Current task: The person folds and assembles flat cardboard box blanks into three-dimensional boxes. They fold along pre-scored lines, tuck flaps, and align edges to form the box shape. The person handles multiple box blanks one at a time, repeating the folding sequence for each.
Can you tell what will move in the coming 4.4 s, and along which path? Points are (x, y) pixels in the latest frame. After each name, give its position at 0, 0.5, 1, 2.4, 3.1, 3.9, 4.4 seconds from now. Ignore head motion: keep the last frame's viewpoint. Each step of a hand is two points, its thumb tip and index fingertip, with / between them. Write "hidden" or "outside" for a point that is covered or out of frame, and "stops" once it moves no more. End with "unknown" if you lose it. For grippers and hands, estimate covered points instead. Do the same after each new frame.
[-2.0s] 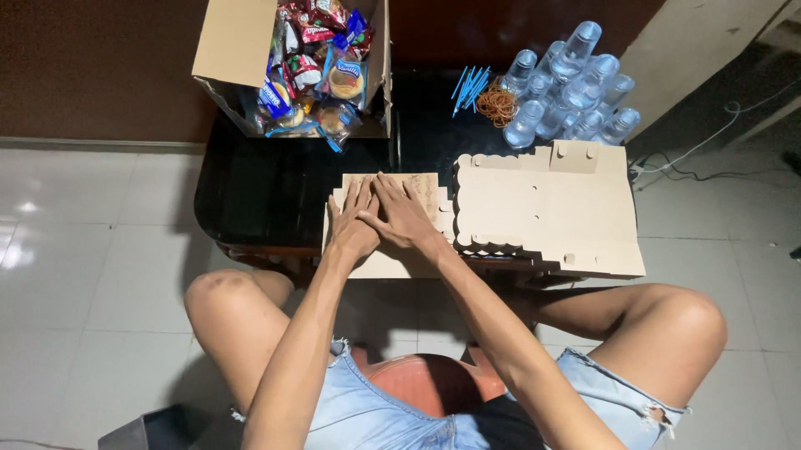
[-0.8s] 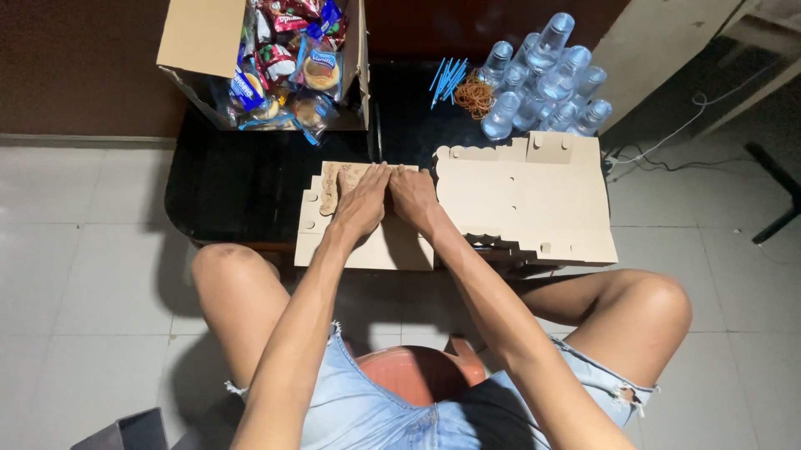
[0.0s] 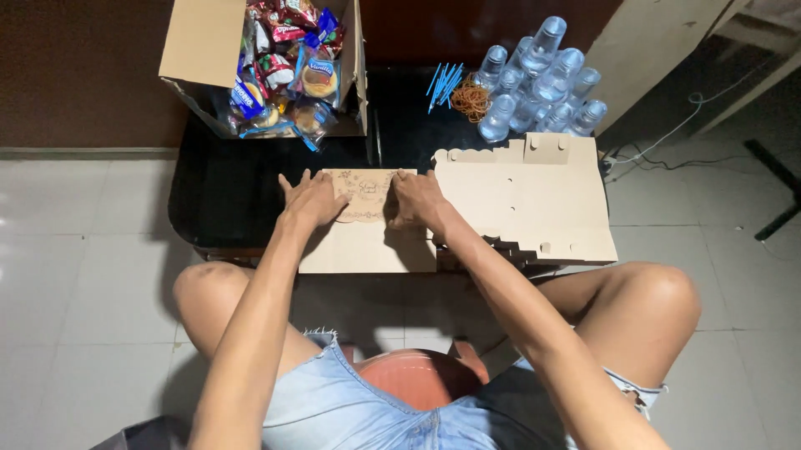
brown cardboard box blank: (369, 220) (372, 223) (370, 222) (369, 224) (343, 196) (390, 184) (392, 189)
left hand: (342, 197)/(328, 176) (364, 219)/(360, 177) (389, 201)/(393, 189) (337, 187)/(336, 172) (326, 165)/(287, 119) (359, 257)/(363, 191) (361, 258)/(370, 196)
right hand: (394, 219)/(396, 182) (406, 229)/(394, 184) (413, 198)/(405, 186) (415, 190)/(401, 174) (409, 144)/(406, 153) (472, 185)/(473, 175) (408, 251)/(387, 218)

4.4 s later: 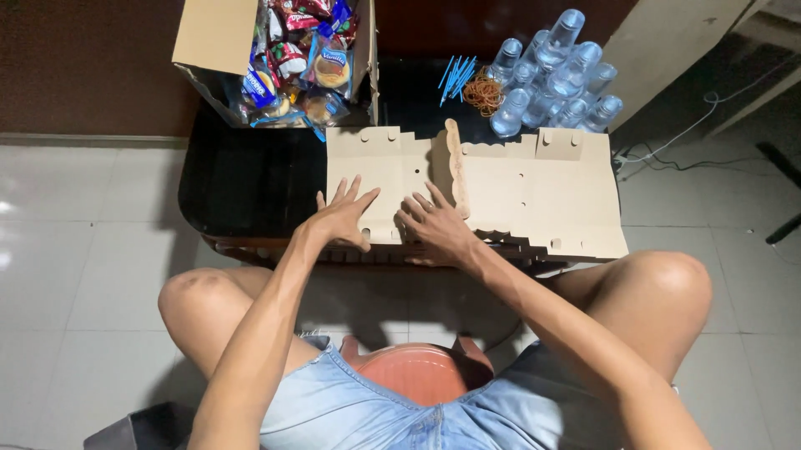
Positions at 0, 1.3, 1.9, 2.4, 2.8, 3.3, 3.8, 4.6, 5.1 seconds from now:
left hand: (368, 252)/(378, 191) (343, 208)/(342, 168) (366, 214)/(350, 213) (352, 218)/(339, 211) (354, 208)/(346, 211) (379, 215)/(341, 196) (339, 217)/(303, 182) (362, 216)/(367, 183) (344, 214)/(351, 216)
right hand: (415, 246)/(395, 213) (394, 204)/(403, 192) (367, 239)/(370, 225) (385, 238)/(397, 220) (386, 239)/(404, 236) (392, 241)/(395, 217) (397, 243)/(397, 218) (393, 256)/(389, 203) (403, 249)/(397, 216)

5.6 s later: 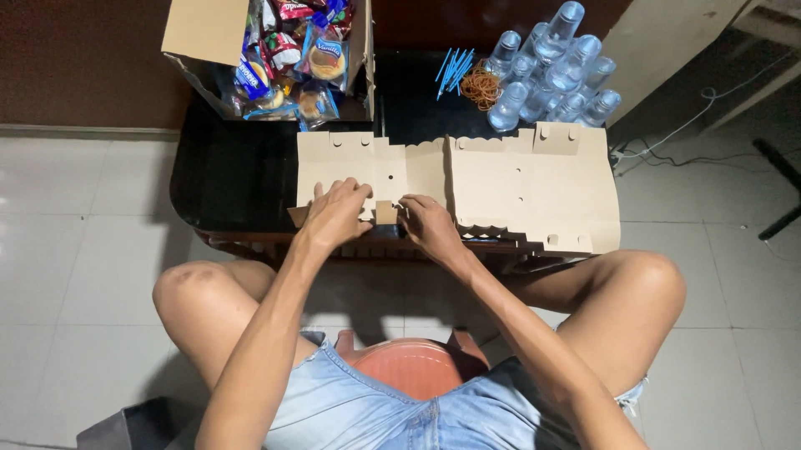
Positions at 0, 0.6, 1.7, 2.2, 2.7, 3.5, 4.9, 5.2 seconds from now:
brown cardboard box blank: (376, 180) (376, 176) (372, 177) (364, 182) (353, 181) stops
left hand: (366, 230)/(368, 199) (391, 271)/(394, 221) (388, 239)/(396, 194) (369, 229)/(374, 222) (362, 244)/(367, 216) (378, 220)/(380, 212) (378, 224)/(374, 210) (379, 233)/(372, 216)
right hand: (402, 220)/(398, 205) (402, 223)/(403, 222) (399, 241)/(400, 201) (422, 253)/(417, 212) (407, 238)/(403, 223) (383, 255)/(380, 223) (413, 264)/(416, 227) (414, 270)/(413, 226)

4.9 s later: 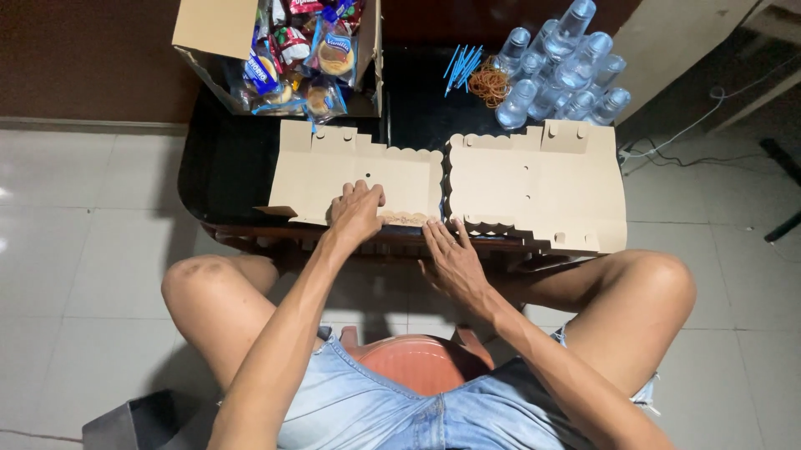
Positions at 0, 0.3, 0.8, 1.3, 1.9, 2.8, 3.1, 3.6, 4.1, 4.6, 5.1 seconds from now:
brown cardboard box blank: (358, 176) (356, 175) (360, 180) (355, 187) (367, 192) (385, 193) (384, 195) (378, 178) (383, 184) (397, 190) (400, 187)
left hand: (384, 221)/(380, 207) (385, 230)/(378, 213) (374, 225)/(375, 228) (351, 227)/(353, 228) (341, 229)/(343, 228) (348, 208)/(325, 178) (337, 205)/(320, 153) (338, 190)/(344, 151) (307, 184)/(313, 127) (342, 170)/(343, 119) (377, 255)/(389, 198)
right hand: (419, 262)/(422, 224) (419, 267)/(419, 223) (427, 242)/(436, 198) (441, 221)/(427, 200) (435, 233)/(430, 229) (411, 257)/(405, 254) (399, 269)/(390, 263) (401, 258)/(405, 228) (440, 225)/(471, 195) (448, 215)/(451, 224) (430, 223)/(437, 232)

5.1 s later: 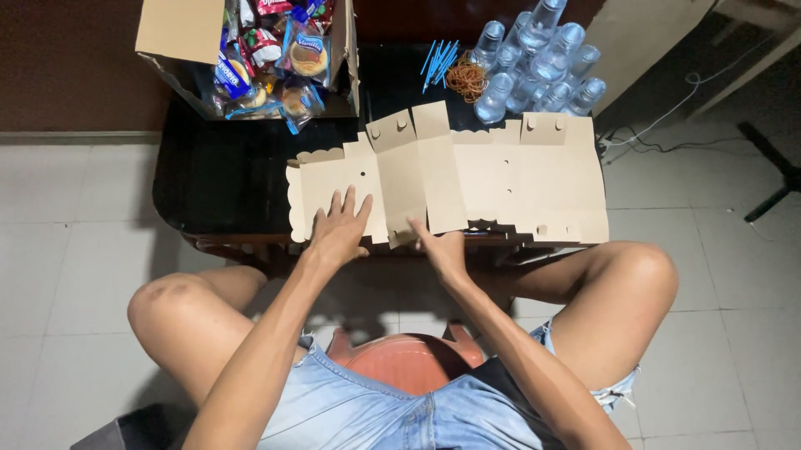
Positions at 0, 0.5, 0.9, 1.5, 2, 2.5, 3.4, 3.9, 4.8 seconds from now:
brown cardboard box blank: (380, 188) (391, 184) (390, 175) (395, 177) (392, 176) (395, 181) (400, 176) stops
left hand: (361, 257)/(370, 199) (363, 232)/(373, 195) (364, 226)/(367, 204) (341, 253)/(353, 195) (328, 232)/(337, 200) (326, 214)/(339, 188) (348, 214)/(344, 179) (345, 219)/(323, 166) (341, 213)/(302, 185)
right hand: (412, 222)/(420, 231) (379, 256)/(369, 232) (378, 239)/(371, 213) (384, 231)/(377, 217) (376, 232)/(376, 219) (363, 235)/(369, 220) (359, 252)/(354, 212) (362, 254)/(353, 212) (366, 255)/(353, 212)

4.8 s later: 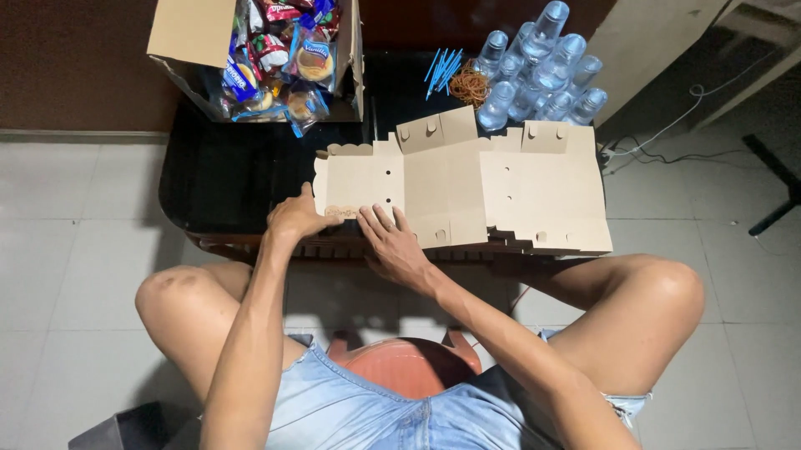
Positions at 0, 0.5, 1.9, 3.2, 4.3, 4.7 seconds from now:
brown cardboard box blank: (403, 181) (402, 180) (385, 175) (367, 182) (362, 175) (359, 176)
left hand: (344, 215)/(306, 188) (345, 216)/(316, 183) (324, 218)/(305, 178) (323, 208)/(309, 162) (340, 213)/(331, 184) (331, 242)/(338, 185)
right hand: (367, 257)/(355, 215) (367, 256)/(355, 216) (364, 258)/(355, 216) (358, 265)/(376, 248) (386, 208)/(377, 204) (373, 250)/(369, 209)

